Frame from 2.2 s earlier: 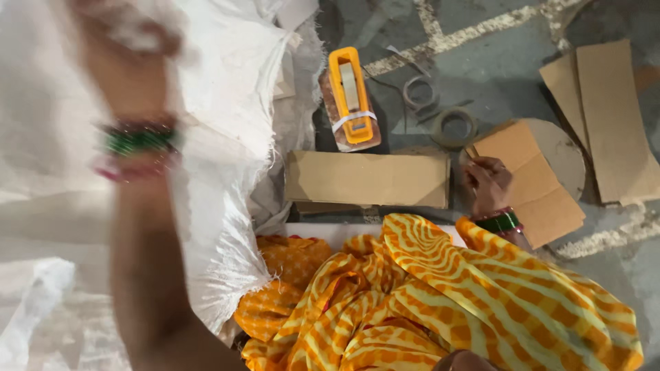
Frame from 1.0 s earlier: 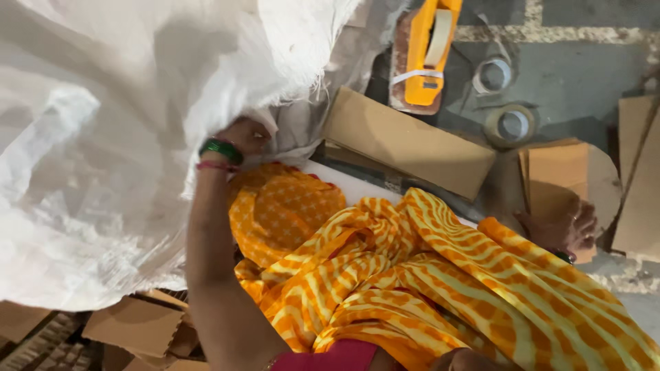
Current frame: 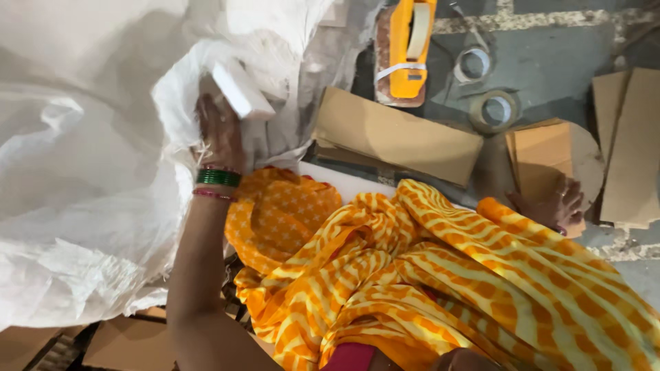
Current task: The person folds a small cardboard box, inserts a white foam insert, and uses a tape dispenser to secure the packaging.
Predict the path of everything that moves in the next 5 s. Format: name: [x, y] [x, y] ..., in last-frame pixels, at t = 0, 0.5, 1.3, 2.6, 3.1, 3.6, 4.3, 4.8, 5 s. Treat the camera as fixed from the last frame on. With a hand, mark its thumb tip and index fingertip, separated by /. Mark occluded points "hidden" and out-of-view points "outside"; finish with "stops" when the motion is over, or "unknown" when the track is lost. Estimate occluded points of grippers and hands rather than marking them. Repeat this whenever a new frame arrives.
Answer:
white U-shaped foam insert: [242, 90] [209, 90] [370, 118] [412, 132] [413, 132] [412, 134] [408, 136] [411, 133] [414, 139]
long tan cardboard strip: [398, 135] [398, 135] [398, 135] [398, 135] [398, 135] [398, 135] [381, 120] [407, 99] [420, 100]
large white woven sack: [129, 149] [176, 86] [235, 67] stops
left hand: [240, 123]/[208, 95] [191, 125]/[201, 102] [406, 143]/[383, 123] [444, 149]/[426, 136] [388, 167]/[396, 159] [265, 108]/[263, 115] [345, 122]/[323, 118] [428, 179]/[384, 118] [424, 177]/[389, 115]
right hand: [517, 182]/[560, 176] [524, 199]/[559, 197] [452, 183]/[476, 160] [445, 164]/[448, 144] [423, 140]/[442, 125] [429, 140]/[450, 128] [424, 140]/[446, 138] [417, 143]/[459, 110] [420, 159]/[450, 133]

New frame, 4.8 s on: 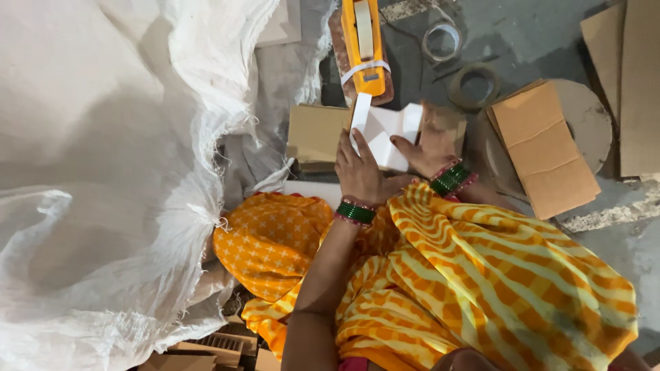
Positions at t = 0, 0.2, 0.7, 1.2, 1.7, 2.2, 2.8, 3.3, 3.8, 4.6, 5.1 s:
white U-shaped foam insert: [386, 133] [390, 138] [409, 148] [409, 146] [399, 150] [374, 158] [378, 156] [404, 119] [413, 138] [408, 143] [407, 143]
creased orange-brown cardboard piece: [546, 149] [546, 149] [546, 149] [563, 145] [413, 113] [408, 136] [417, 154] [412, 160] [411, 139] [406, 145] [404, 144]
long tan cardboard strip: [352, 117] [377, 111] [565, 70] [598, 64] hidden hidden hidden hidden hidden hidden hidden
left hand: [412, 176]/[352, 127] [407, 175]/[357, 123] [399, 194]/[387, 122] [394, 185]/[394, 117] [390, 185]/[378, 110] [390, 173]/[383, 111] [394, 182]/[399, 136] [396, 188]/[405, 139] [403, 183]/[395, 153] [393, 189]/[393, 128] [395, 189]/[399, 138]
right hand: [397, 140]/[432, 97] [402, 156]/[428, 122] [518, 164]/[573, 126] [529, 180]/[594, 142] [414, 149]/[435, 111] [420, 166]/[436, 134] [420, 127]/[423, 109] [408, 131]/[413, 119] [434, 122]/[437, 109] [421, 170]/[408, 160] [417, 169]/[406, 163]

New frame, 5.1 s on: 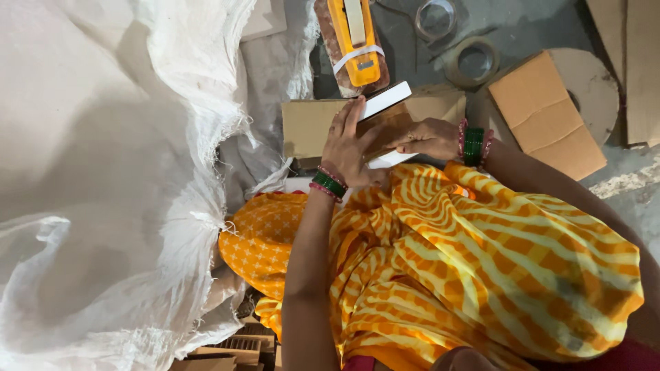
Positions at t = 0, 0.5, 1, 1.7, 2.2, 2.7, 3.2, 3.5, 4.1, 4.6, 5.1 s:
white U-shaped foam insert: [392, 127] [388, 124] [392, 124] [394, 124] [394, 123] [395, 126] [394, 120] [389, 123] [379, 122] stops
left hand: [384, 174]/[383, 122] [386, 170]/[375, 131] [390, 168]/[376, 134] [391, 171]/[388, 116] [393, 168]/[392, 108] [395, 172]/[392, 109] [384, 158]/[385, 101] [376, 142]/[385, 99] [371, 148]/[372, 102] [371, 141]/[372, 98] [352, 138]/[372, 97]
right hand: [405, 151]/[394, 147] [397, 145]/[393, 138] [409, 100]/[415, 85] [414, 102]/[415, 101] [401, 112]/[400, 98] [416, 106]/[397, 85] [408, 117]/[404, 84] [401, 122]/[393, 84] [381, 50]/[379, 44] [391, 86]/[390, 81] [386, 107]/[384, 105]

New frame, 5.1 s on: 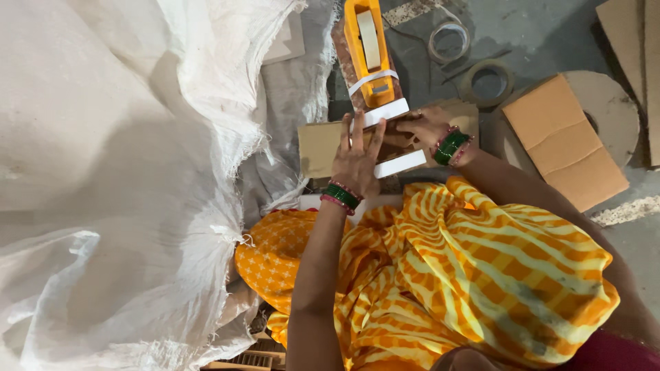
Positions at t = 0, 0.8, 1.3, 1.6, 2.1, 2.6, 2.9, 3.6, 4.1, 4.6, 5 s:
white U-shaped foam insert: [391, 139] [390, 151] [392, 152] [397, 157] [405, 135] [399, 132] [400, 136] stops
creased orange-brown cardboard piece: [394, 141] [393, 151] [395, 153] [400, 157] [402, 143] [394, 135] [394, 139] [394, 137] [396, 145] [394, 139] [396, 139]
long tan cardboard strip: hidden [374, 120] [373, 123] [380, 124] hidden hidden hidden hidden hidden hidden [368, 139]
left hand: [364, 156]/[384, 117] [373, 179]/[383, 133] [374, 184]/[383, 133] [393, 188]/[390, 140] [399, 167]/[395, 110] [364, 75]/[367, 78] [379, 98]/[384, 101] [366, 130]/[361, 132] [375, 98]/[374, 99] [364, 94]/[357, 98] [349, 118]/[344, 118]
right hand: [398, 125]/[396, 123] [384, 96]/[386, 100] [387, 111]/[383, 111] [393, 111]/[392, 103] [399, 179]/[401, 98] [395, 179]/[401, 99] [399, 175]/[400, 102] [402, 176]/[398, 106] [405, 178]/[398, 118] [401, 174]/[395, 111] [401, 174]/[396, 114]

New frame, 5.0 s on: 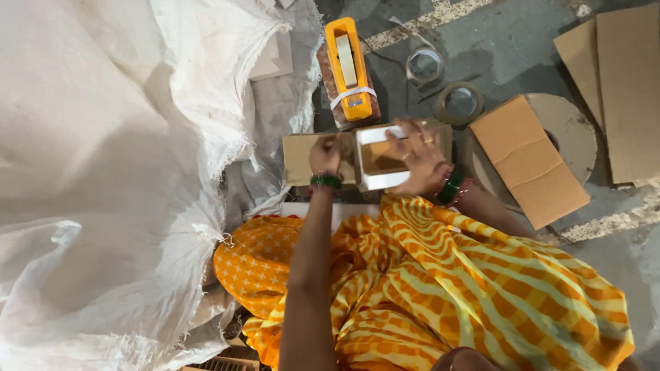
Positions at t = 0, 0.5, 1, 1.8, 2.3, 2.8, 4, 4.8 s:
white U-shaped foam insert: [384, 158] [365, 166] [358, 163] [364, 157] [361, 156] [361, 157] [363, 162] [357, 149]
creased orange-brown cardboard piece: [383, 158] [365, 166] [361, 163] [367, 157] [364, 156] [362, 156] [367, 162] [357, 156]
long tan cardboard strip: [356, 157] [362, 132] hidden hidden hidden hidden hidden [328, 126]
left hand: [339, 136]/[334, 136] [361, 189]/[324, 161] [342, 158]/[343, 126] [350, 150]/[358, 123] [351, 147]/[356, 120] [345, 153]/[349, 122] [350, 150]/[355, 125] [343, 164]/[318, 159]
right hand: [387, 190]/[383, 134] [397, 189]/[399, 155] [392, 164]/[400, 127] [387, 143]/[387, 115] [359, 101]/[361, 102] [373, 163]/[376, 162] [369, 118]/[370, 117] [376, 152]/[372, 115]

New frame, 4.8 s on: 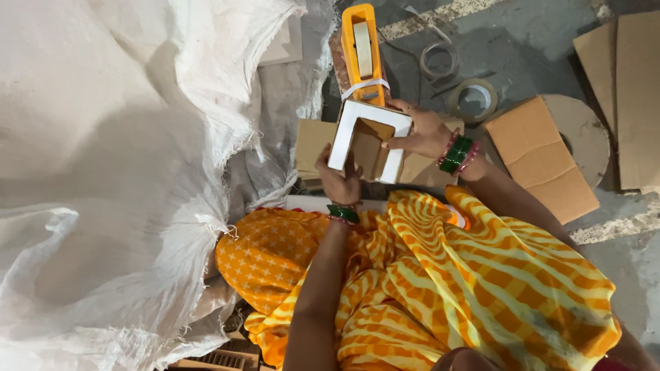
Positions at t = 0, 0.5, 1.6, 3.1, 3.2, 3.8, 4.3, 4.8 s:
white U-shaped foam insert: [370, 140] [380, 140] [389, 153] [407, 142] [406, 142] [398, 146] stops
creased orange-brown cardboard piece: [369, 147] [381, 148] [388, 156] [407, 145] [406, 144] [395, 148] stops
long tan cardboard strip: [341, 115] [347, 134] [373, 117] [420, 180] [420, 182] [410, 185] stops
left hand: [354, 154]/[328, 149] [322, 154]/[325, 137] [357, 148]/[340, 127] [383, 150]/[385, 149] [382, 148]/[383, 146] [354, 125]/[354, 116] [368, 113]/[363, 112] [365, 115]/[360, 107]
right hand: [390, 144]/[387, 106] [400, 125]/[397, 104] [407, 154]/[408, 141] [412, 125]/[418, 101] [412, 126]/[419, 103] [413, 132]/[414, 111] stops

